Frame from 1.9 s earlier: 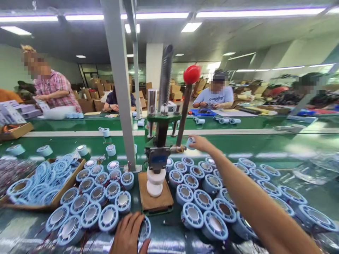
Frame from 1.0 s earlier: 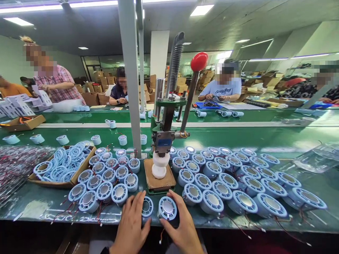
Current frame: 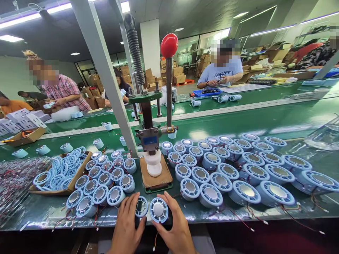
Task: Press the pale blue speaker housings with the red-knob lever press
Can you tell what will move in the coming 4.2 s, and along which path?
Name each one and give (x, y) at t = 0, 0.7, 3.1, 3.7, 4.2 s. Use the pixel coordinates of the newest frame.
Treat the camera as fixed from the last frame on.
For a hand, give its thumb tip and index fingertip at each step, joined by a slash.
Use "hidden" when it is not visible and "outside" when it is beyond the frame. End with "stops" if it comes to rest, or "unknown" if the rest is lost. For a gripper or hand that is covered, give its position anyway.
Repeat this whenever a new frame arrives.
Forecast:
pale blue speaker housing: (159, 210) (160, 203) hidden hidden hidden
pale blue speaker housing: (172, 133) (172, 133) (181, 127) (158, 211) (144, 211)
left hand: (139, 213)/(139, 195) (141, 212)/(141, 195) (150, 213)/(145, 195) (141, 214)/(138, 197) (142, 216)/(143, 190)
right hand: (159, 216)/(163, 193) (161, 207)/(157, 191) (184, 130)/(184, 127) (175, 227)/(150, 210) (151, 213)/(149, 195)

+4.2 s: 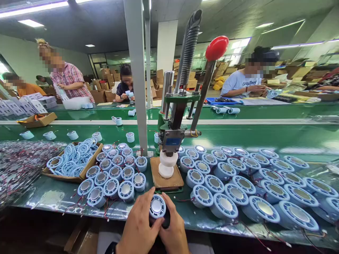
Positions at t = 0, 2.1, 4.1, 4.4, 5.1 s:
pale blue speaker housing: (157, 210) (164, 170) hidden hidden hidden
pale blue speaker housing: hidden (191, 139) (204, 136) (212, 136) (175, 214)
left hand: (153, 215)/(156, 189) (172, 175)/(164, 153) unknown

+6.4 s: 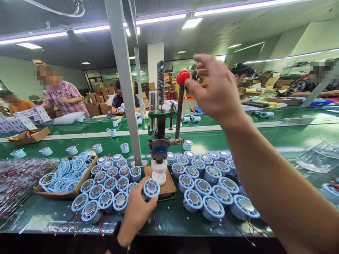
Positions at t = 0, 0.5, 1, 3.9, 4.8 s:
pale blue speaker housing: (151, 190) (158, 176) (159, 176) hidden hidden
pale blue speaker housing: (188, 145) (188, 145) (188, 145) (203, 137) (157, 218)
left hand: (153, 198)/(151, 180) (163, 179)/(161, 166) (163, 182)/(155, 162) unknown
right hand: (185, 86)/(185, 70) (183, 67)/(175, 74) unknown

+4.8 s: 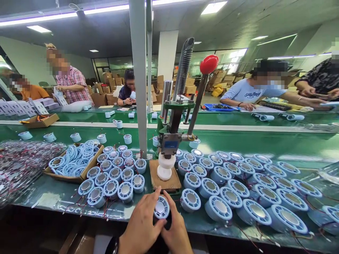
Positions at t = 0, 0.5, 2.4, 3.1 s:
pale blue speaker housing: (161, 210) (160, 209) (164, 170) (146, 208)
pale blue slotted ring: (160, 207) (160, 207) hidden (145, 206)
left hand: (157, 221)/(162, 190) (158, 218)/(157, 193) (170, 175)/(157, 154) (129, 206)/(131, 188)
right hand: (163, 219)/(161, 192) (165, 221)/(158, 195) (204, 63)/(197, 61) unknown

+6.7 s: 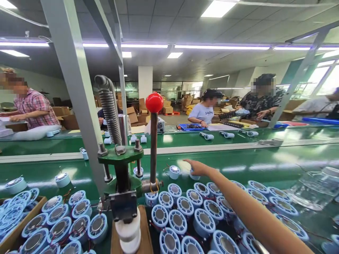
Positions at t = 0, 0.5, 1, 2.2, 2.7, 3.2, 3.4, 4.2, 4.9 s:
pale blue speaker housing: (195, 174) (181, 166) outside hidden hidden hidden hidden hidden hidden
pale blue speaker housing: hidden hidden hidden hidden hidden outside outside outside (108, 245)
pale blue slotted ring: hidden hidden hidden hidden outside outside outside outside (108, 240)
right hand: (186, 169)/(185, 163) (176, 165)/(176, 161) outside (169, 175)/(166, 173) unknown

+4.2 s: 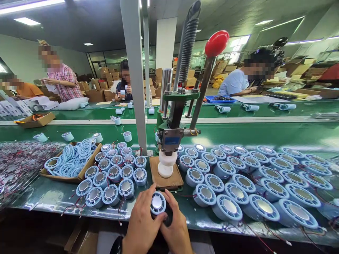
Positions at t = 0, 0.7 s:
pale blue speaker housing: (158, 205) (154, 168)
pale blue slotted ring: (157, 202) (154, 166)
left hand: (155, 212)/(157, 185) (163, 173)/(156, 160)
right hand: (164, 212)/(165, 191) (258, 9)/(227, 32)

